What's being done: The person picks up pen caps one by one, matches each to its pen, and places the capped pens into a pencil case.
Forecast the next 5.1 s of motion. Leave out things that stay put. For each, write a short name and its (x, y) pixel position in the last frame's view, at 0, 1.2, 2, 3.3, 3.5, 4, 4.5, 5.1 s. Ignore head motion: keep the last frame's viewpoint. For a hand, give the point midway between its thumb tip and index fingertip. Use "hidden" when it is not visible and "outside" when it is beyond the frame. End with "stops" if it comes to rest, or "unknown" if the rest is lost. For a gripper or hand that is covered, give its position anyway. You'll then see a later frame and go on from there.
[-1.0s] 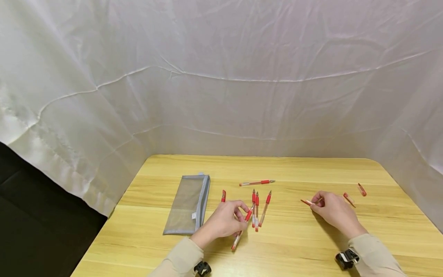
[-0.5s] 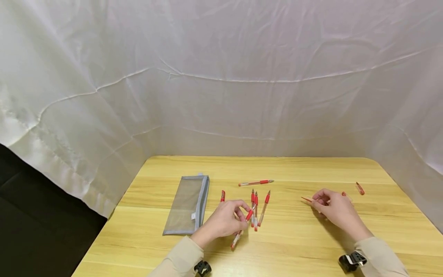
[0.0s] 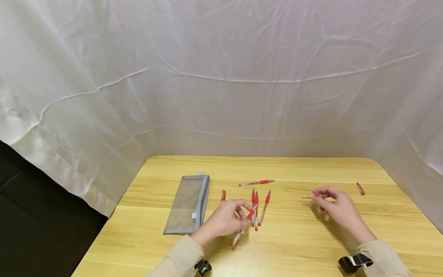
red gel pen with clear barrel: (244, 226) (250, 222) (254, 223) (259, 221) (259, 221) (261, 221) (263, 219) (266, 223)
red pen cap: (311, 196) (295, 197) (286, 198) (274, 202) stops
left hand: (251, 218) (257, 217) (259, 220) (264, 219) (264, 218) (267, 218) (268, 217) (272, 221)
right hand: (313, 195) (298, 193) (289, 195) (278, 200) (277, 200) (277, 197) (277, 195) (278, 201)

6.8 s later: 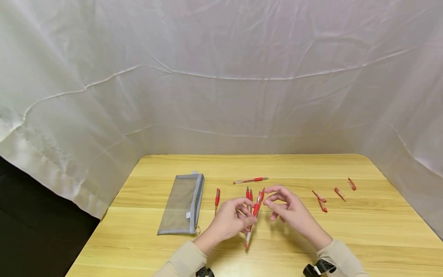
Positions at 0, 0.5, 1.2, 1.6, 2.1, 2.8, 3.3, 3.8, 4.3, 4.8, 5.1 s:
red gel pen with clear barrel: (253, 222) (245, 218) (232, 216) (229, 215) (228, 216) (227, 216) stops
red pen cap: (260, 198) (250, 195) (235, 197) (231, 197) (229, 198) hidden hidden hidden hidden hidden hidden
left hand: (258, 215) (251, 210) (235, 205) (233, 205) (231, 210) (232, 207) (230, 206) (228, 207) (232, 202) (236, 191) (238, 186)
right hand: (266, 197) (271, 199) (278, 200) (282, 199) (287, 198) (290, 197) (292, 196) (294, 196) (296, 194) (301, 193) (306, 192)

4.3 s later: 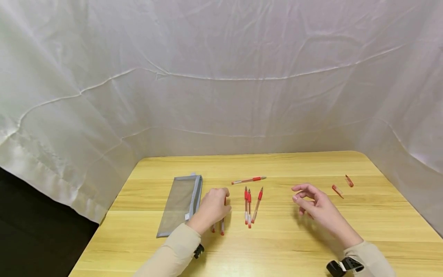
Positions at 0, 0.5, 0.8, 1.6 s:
left hand: (230, 202) (235, 191) (236, 186) (244, 178)
right hand: (294, 193) (298, 191) (304, 190) (316, 191)

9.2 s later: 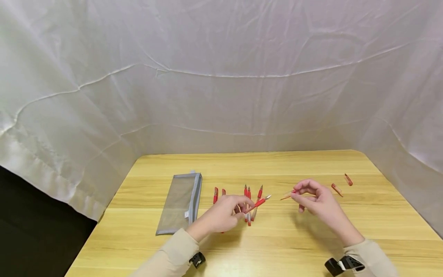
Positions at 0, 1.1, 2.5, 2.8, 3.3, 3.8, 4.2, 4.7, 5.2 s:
red gel pen with clear barrel: (248, 209) (258, 212) (266, 212) (266, 215) (266, 216) (262, 219) (261, 220) (251, 217) (235, 211)
red pen cap: (289, 195) (279, 197) (277, 190) (276, 192) (275, 193) (271, 195) (271, 196) (259, 194) (241, 189)
left hand: (250, 211) (260, 214) (270, 215) (269, 217) (267, 219) (266, 216) (265, 218) (255, 215) (238, 207)
right hand: (294, 193) (283, 196) (278, 188) (278, 192) (277, 193) (272, 194) (270, 195) (272, 196) (275, 197)

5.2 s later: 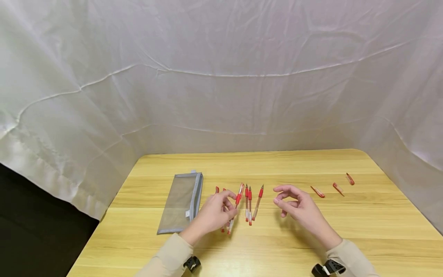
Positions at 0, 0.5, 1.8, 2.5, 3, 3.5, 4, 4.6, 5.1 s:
red gel pen with clear barrel: (235, 210) (223, 208) (209, 212) stops
red pen cap: (242, 189) (227, 188) (212, 193) stops
left hand: (239, 206) (225, 201) (213, 207) (214, 207) (215, 206) (217, 201) (232, 193) (245, 191) (248, 193)
right hand: (276, 196) (280, 195) (296, 196) (301, 195) (306, 194) (311, 192) (318, 191) (328, 188) (331, 189)

